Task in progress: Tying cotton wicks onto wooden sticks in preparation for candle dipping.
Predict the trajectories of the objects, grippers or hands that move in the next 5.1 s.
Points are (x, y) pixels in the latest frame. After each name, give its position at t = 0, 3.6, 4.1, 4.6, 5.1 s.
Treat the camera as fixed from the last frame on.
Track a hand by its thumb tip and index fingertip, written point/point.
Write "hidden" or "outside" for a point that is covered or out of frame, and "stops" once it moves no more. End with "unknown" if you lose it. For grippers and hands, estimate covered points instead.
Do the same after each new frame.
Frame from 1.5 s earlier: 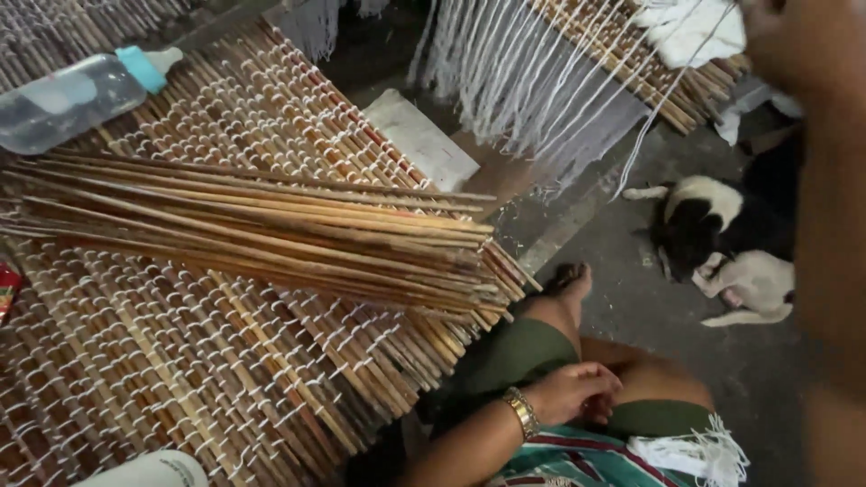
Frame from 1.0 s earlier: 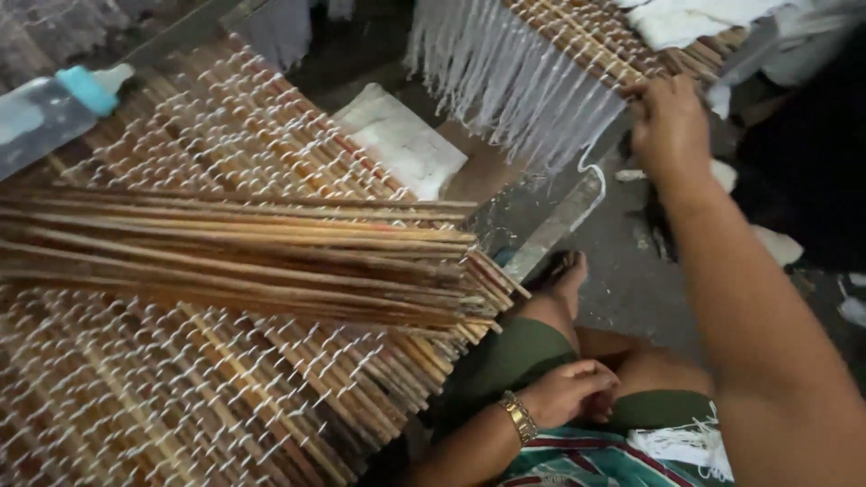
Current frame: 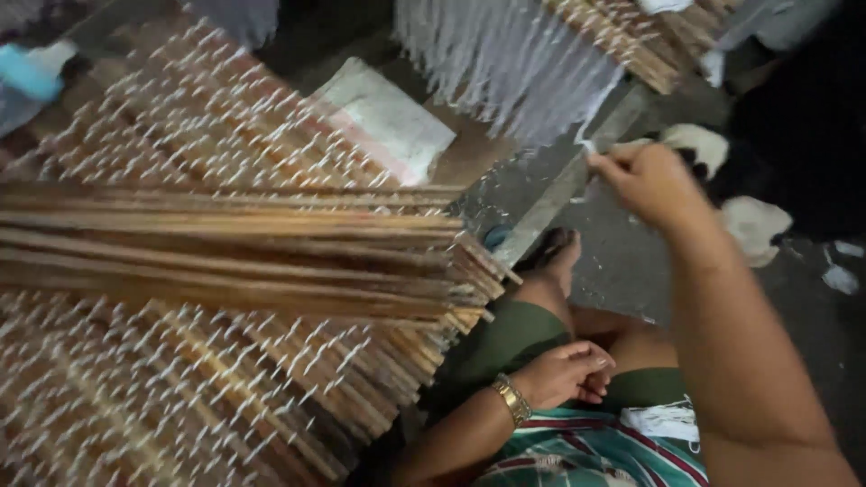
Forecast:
long wooden stick: hidden hidden hidden (852, 444) outside
bundle of white cotton wicks: (660, 421) (691, 417) (703, 422) (804, 461) outside
left hand: (604, 359)/(610, 365) (611, 369)/(605, 376) (618, 369)/(615, 375) (846, 441)/(839, 414) (823, 409)/(855, 398)

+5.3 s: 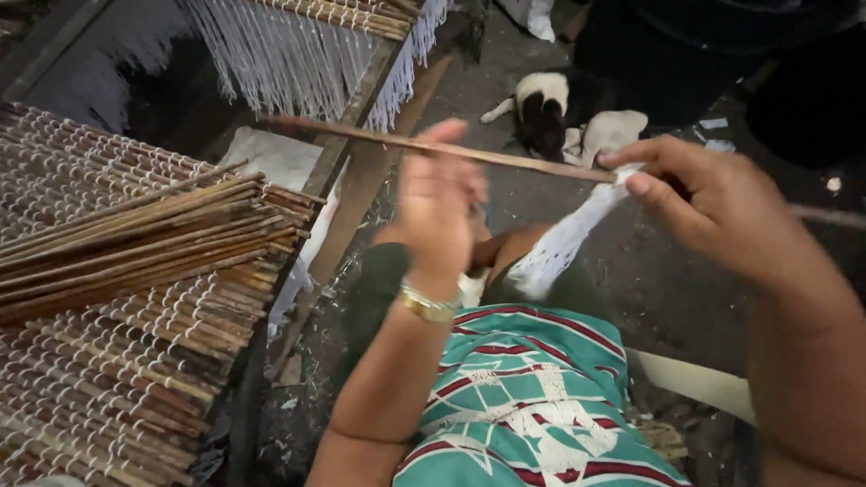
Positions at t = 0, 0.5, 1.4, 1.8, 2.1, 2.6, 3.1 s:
long wooden stick: (589, 174) (554, 183) (536, 186) (530, 187) (515, 175) (529, 171) (539, 175)
bundle of white cotton wicks: (568, 237) (565, 245) (555, 245) (549, 246) (550, 249) (550, 241) (564, 244)
left hand: (470, 165)/(471, 140) (565, 217)/(560, 208) (528, 202)/(533, 187) (544, 213)/(544, 209) (559, 227)/(542, 232) (505, 195)/(501, 178) (498, 181)/(491, 180)
right hand: (627, 185)/(606, 169) (610, 203)/(609, 195) (588, 199)/(587, 197) (585, 207)/(583, 194) (584, 199)/(581, 187) (582, 200)/(590, 181) (601, 191)/(599, 188)

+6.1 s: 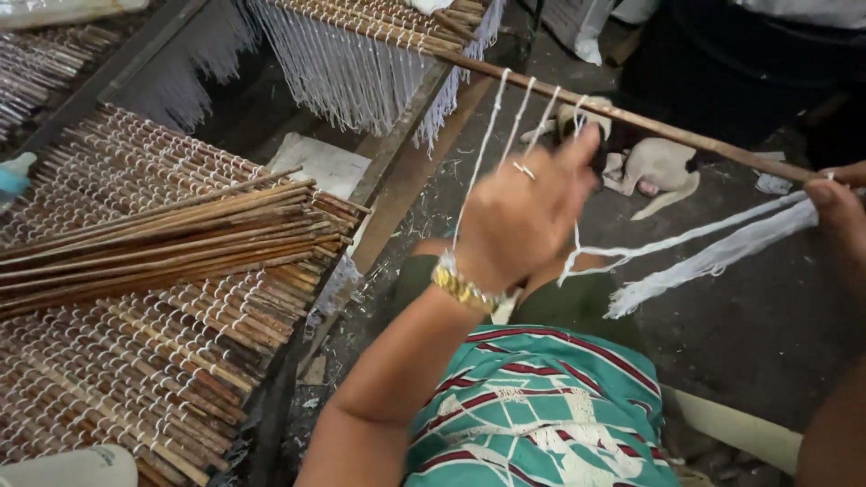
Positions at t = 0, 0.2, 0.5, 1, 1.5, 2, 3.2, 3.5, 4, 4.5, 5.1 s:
long wooden stick: (677, 134) (710, 126) (704, 153) (663, 176) (630, 174) (625, 168) (620, 174) (618, 178) (623, 180) (620, 181) (604, 180)
bundle of white cotton wicks: (717, 254) (731, 246) (702, 237) (657, 250) (640, 252) (645, 255) (635, 255) (628, 237) (642, 250) (626, 257) (591, 252)
left hand: (591, 185)/(590, 137) (554, 257)/(534, 225) (592, 305)/(568, 311) (658, 202)/(669, 201) (655, 211)/(662, 209) (641, 225)/(643, 211) (640, 220)/(644, 215) (624, 213)/(628, 211) (601, 204)/(593, 195) (579, 194)/(585, 190) (514, 156)/(525, 172)
right hand: (823, 180)/(826, 174) (833, 165)/(829, 162) (793, 164)/(782, 158) (726, 204)/(732, 193) (687, 215)/(703, 187) (703, 202)/(700, 192) (688, 209)/(690, 195) (685, 210)/(685, 192) (720, 218)/(689, 196) (692, 218)/(669, 189) (666, 216)/(654, 191)

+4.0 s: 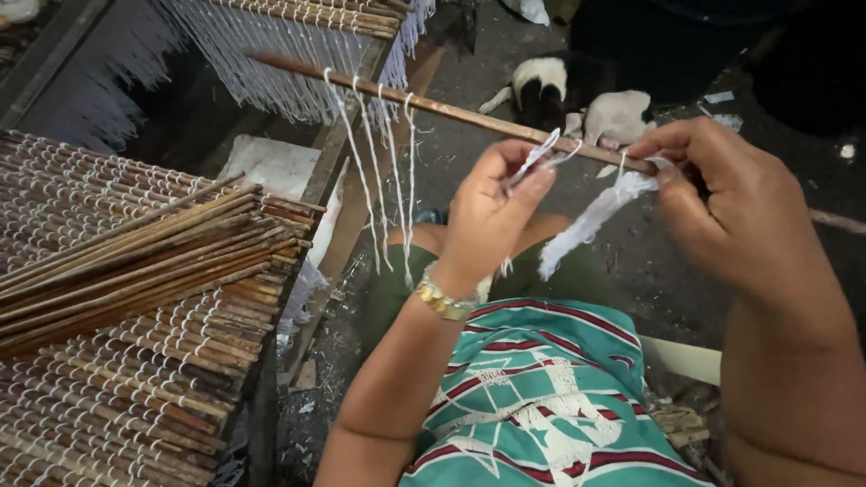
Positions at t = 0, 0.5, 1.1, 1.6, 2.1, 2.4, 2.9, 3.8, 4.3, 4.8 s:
long wooden stick: (568, 146) (564, 148) (550, 148) (647, 75) (644, 111) (643, 133) (600, 194) (570, 179) stops
bundle of white cotton wicks: (595, 216) (579, 227) (545, 225) (614, 181) (625, 197) (631, 206) (618, 234) (628, 240) (635, 239) (622, 246)
left hand: (547, 175)/(539, 166) (523, 168)/(529, 163) (452, 136)/(466, 152) (443, 171)/(464, 204) (495, 244)/(494, 251) (550, 155)/(562, 104) (601, 190)/(617, 176) (611, 214)/(626, 217) (620, 220)/(629, 230) (591, 200)/(603, 204)
right hand: (667, 173)/(635, 154) (639, 177)/(614, 150) (615, 178)/(600, 153) (707, 100)/(691, 83) unknown

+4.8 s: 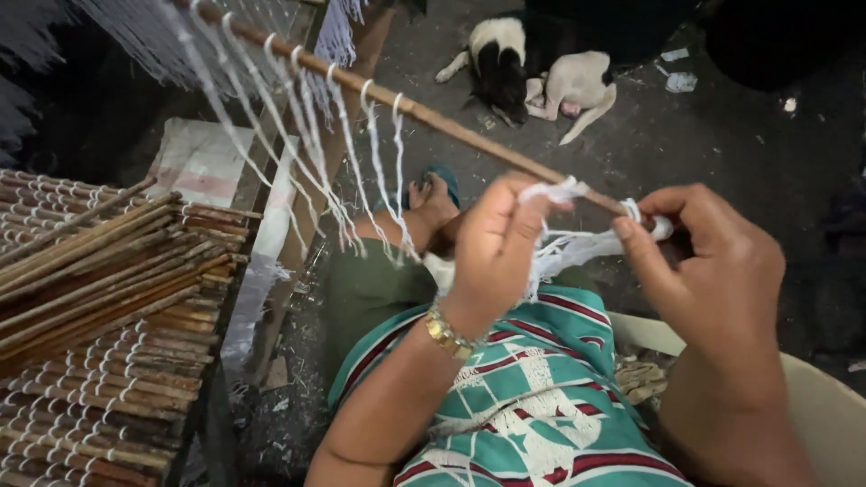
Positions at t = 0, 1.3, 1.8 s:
long wooden stick: (528, 166) (556, 171) (532, 175)
left hand: (554, 202)/(567, 203) (551, 215)/(561, 201) (547, 214)/(530, 201)
right hand: (623, 221)/(637, 219) (640, 219)/(651, 208) (652, 222)/(638, 208)

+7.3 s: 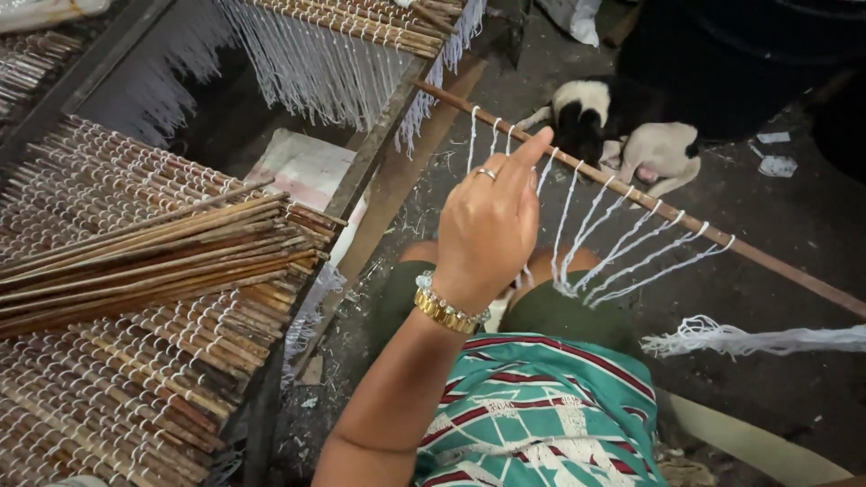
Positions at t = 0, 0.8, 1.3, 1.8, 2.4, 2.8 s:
long wooden stick: hidden hidden hidden (737, 233) (656, 230) (615, 217)
bundle of white cotton wicks: hidden hidden hidden (755, 319) (705, 303) (669, 303)
left hand: (524, 182)/(544, 133) (560, 196)/(578, 144) (481, 156)/(489, 105) (657, 282)/(673, 274) (710, 298)/(698, 286) (619, 236)/(640, 236)

